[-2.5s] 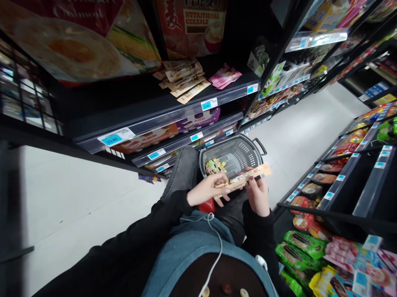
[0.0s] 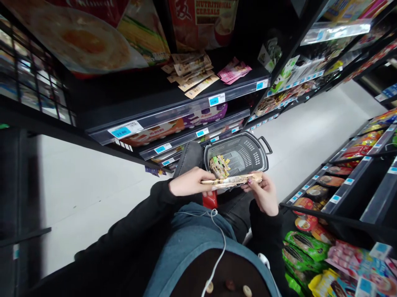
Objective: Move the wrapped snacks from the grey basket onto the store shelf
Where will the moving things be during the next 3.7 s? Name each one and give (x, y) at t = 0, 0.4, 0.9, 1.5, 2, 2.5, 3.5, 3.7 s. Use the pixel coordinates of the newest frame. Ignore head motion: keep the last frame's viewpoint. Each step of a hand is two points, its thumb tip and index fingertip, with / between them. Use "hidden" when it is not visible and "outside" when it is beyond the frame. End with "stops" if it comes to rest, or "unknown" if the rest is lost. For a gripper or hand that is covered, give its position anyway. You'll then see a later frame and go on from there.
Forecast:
long beige wrapped snack stick: (232, 180) (233, 178) (232, 186) (236, 189) (237, 186) (237, 178) stops
left hand: (217, 189)/(217, 190) (230, 188)/(227, 190) (233, 197)/(234, 193) (227, 190)/(234, 203) (231, 195)/(232, 188) (227, 182)/(229, 183) (221, 185)/(223, 183) (213, 169)/(220, 167)
right hand: (248, 180)/(249, 174) (252, 174)/(249, 169) (256, 171)/(252, 171) (268, 179)/(262, 180) (257, 178)/(259, 168) (252, 172)/(256, 164) (268, 171)/(270, 167) (268, 181)/(264, 177)

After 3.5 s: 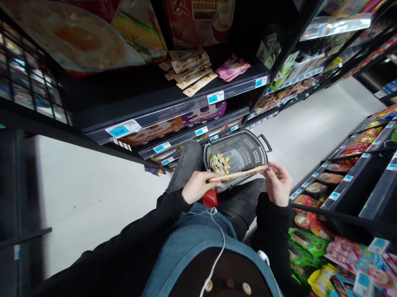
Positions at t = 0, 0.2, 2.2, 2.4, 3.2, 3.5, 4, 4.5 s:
long beige wrapped snack stick: (200, 84) (200, 84) (193, 70) (200, 83) (240, 178) (242, 181) (242, 181) (249, 182)
left hand: (220, 183)/(223, 181) (212, 167)/(220, 165) (197, 75)/(197, 82) (201, 99)/(205, 96) (224, 184)/(228, 176) (225, 182)/(230, 180) (228, 178)/(228, 178) (234, 177)/(232, 172)
right hand: (268, 169)/(270, 165) (268, 179)/(264, 174) unknown

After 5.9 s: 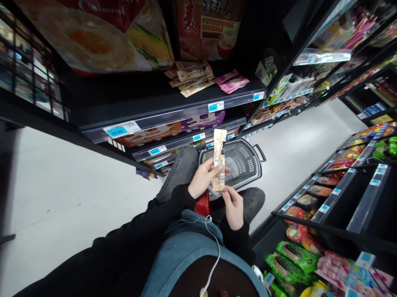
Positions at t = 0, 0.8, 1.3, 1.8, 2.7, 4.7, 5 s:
long beige wrapped snack stick: (219, 160) (243, 178) (244, 180) (245, 179) (245, 179) hidden hidden
left hand: (226, 168)/(225, 164) (239, 196)/(240, 191) (237, 195)/(232, 191) (235, 192)/(234, 190) (231, 188)/(234, 183) (194, 90)/(194, 86) (187, 84)/(187, 81)
right hand: (224, 190)/(219, 185) (253, 172)/(248, 173) (271, 174)/(257, 166) (254, 172)/(256, 169) (251, 177)/(258, 167) (218, 189)/(222, 194) unknown

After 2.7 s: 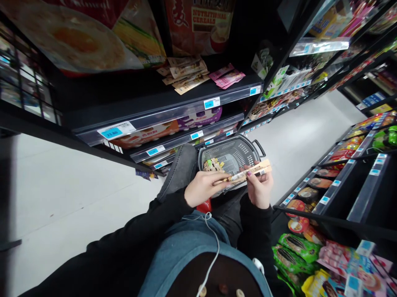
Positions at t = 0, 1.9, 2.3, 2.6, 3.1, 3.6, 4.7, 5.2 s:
long beige wrapped snack stick: (193, 85) (191, 78) (193, 84) (198, 94) (223, 189) (230, 196) (213, 205) (217, 193)
left hand: (229, 185)/(232, 179) (187, 86)/(187, 82) (180, 81)/(180, 77) (194, 103)/(191, 98) (210, 191)/(215, 185) (213, 198)/(219, 188) (223, 188)/(217, 193) (214, 203)/(219, 194)
right hand: (249, 172)/(256, 162) (217, 185)/(222, 190) unknown

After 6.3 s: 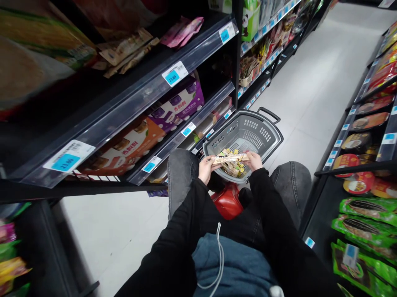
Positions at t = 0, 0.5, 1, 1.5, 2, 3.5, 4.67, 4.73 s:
long beige wrapped snack stick: (230, 158) (219, 168) (226, 171) (236, 158) (238, 156) (238, 162) (240, 159) (236, 159)
left hand: (215, 158)/(216, 156) (224, 158)/(223, 156) (235, 171)/(234, 169) (232, 166)/(231, 159) (226, 160)/(227, 158) (234, 172)/(231, 171) (232, 171)/(229, 163) (228, 169)/(224, 160)
right hand: (245, 151)/(243, 154) (218, 179)/(221, 180) (237, 155)/(238, 158) (253, 148)/(252, 151) (248, 152)/(250, 149) (249, 152)/(251, 150) (252, 152)/(256, 152) (249, 156)/(253, 154)

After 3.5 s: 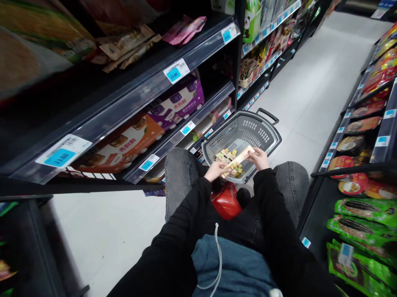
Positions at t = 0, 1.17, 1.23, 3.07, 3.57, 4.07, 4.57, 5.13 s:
long beige wrapped snack stick: hidden hidden hidden (131, 50) (209, 105) (234, 155) stops
left hand: (233, 171)/(230, 170) (231, 170)/(228, 162) (227, 169)/(223, 159) (137, 65)/(127, 61) (204, 128)/(198, 115) (230, 167)/(228, 156) (226, 160)/(223, 154) (223, 156)/(221, 155)
right hand: (248, 151)/(250, 150) (251, 152)/(255, 152) (248, 156)/(252, 153) (229, 173)/(229, 173) (229, 160)/(227, 160) (242, 152)/(242, 148) stops

